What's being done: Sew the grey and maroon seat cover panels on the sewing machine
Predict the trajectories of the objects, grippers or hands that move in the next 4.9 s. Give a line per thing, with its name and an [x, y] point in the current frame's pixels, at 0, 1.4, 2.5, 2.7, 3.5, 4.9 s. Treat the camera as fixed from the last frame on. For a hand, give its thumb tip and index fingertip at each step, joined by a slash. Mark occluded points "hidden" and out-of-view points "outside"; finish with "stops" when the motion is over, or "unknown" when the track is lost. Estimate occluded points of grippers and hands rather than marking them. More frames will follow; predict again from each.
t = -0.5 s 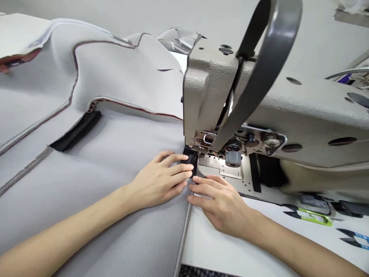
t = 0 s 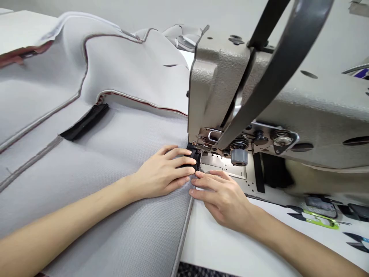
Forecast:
grey and maroon seat cover: [104, 135] [105, 121] [111, 113] [112, 108] [82, 116] [74, 120]
left hand: [188, 178]/[193, 174] [192, 161]/[194, 156] [191, 165]/[196, 157] [191, 160]/[194, 152] [191, 140]/[195, 136] [183, 126]/[178, 112]
right hand: [203, 193]/[191, 195] [202, 180]/[192, 176] [201, 182]/[192, 178] [201, 177]/[193, 173] [200, 184]/[187, 179] [209, 193]/[193, 196]

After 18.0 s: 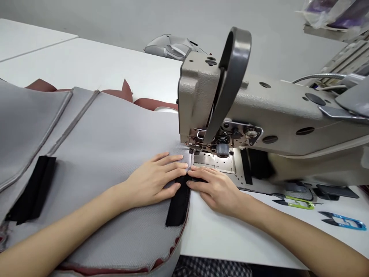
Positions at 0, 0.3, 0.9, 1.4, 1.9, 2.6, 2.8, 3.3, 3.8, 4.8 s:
grey and maroon seat cover: [81, 169] [84, 161] [92, 159] [100, 146] [95, 147] [100, 150] [98, 150] [95, 150] [90, 165] [94, 157]
left hand: [179, 183]/[189, 174] [180, 175]/[189, 167] [183, 174]/[187, 171] [183, 166]/[186, 164] [186, 160]/[186, 159] [184, 165]/[189, 163] [184, 164]/[190, 163] [184, 161]/[190, 160] [187, 170]/[191, 166] [182, 166]/[190, 161]
right hand: [199, 187]/[187, 186] [200, 180]/[187, 178] [197, 180]/[187, 174] [195, 175]/[187, 169] [199, 171]/[188, 165] [200, 174]/[189, 174] [201, 173]/[189, 173] [202, 172]/[189, 170] [201, 175]/[189, 175] [200, 173]/[188, 173]

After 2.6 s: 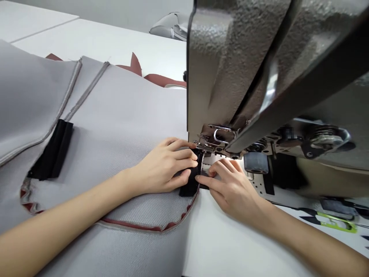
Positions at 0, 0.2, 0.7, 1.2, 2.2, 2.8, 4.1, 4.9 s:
grey and maroon seat cover: [86, 150] [84, 150] [81, 150] [72, 170] [79, 159] [82, 156] [88, 145] [65, 148]
left hand: [191, 169]/[198, 167] [191, 168]/[198, 166] [191, 164]/[198, 163] [194, 176]/[199, 169] [189, 169]/[198, 163] [189, 165]/[199, 163] [191, 148]/[193, 148] unknown
right hand: [211, 180]/[197, 180] [211, 179]/[197, 178] [213, 177]/[197, 174] [211, 181]/[197, 180] [211, 179]/[196, 178] [211, 178]/[195, 173] [208, 173]/[197, 164] [214, 177]/[203, 175]

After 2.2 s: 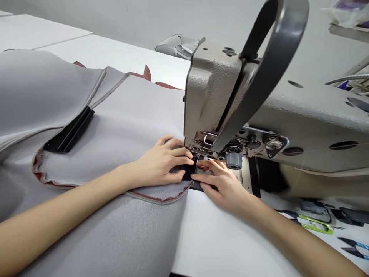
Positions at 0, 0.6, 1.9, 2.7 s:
grey and maroon seat cover: [92, 154] [94, 152] [99, 143] [81, 145]
left hand: [184, 170]/[194, 165] [185, 166]/[194, 165] [187, 151]/[190, 152] unknown
right hand: [204, 180]/[190, 178] [204, 179]/[190, 174] [202, 174]/[192, 166] [207, 177]/[197, 176]

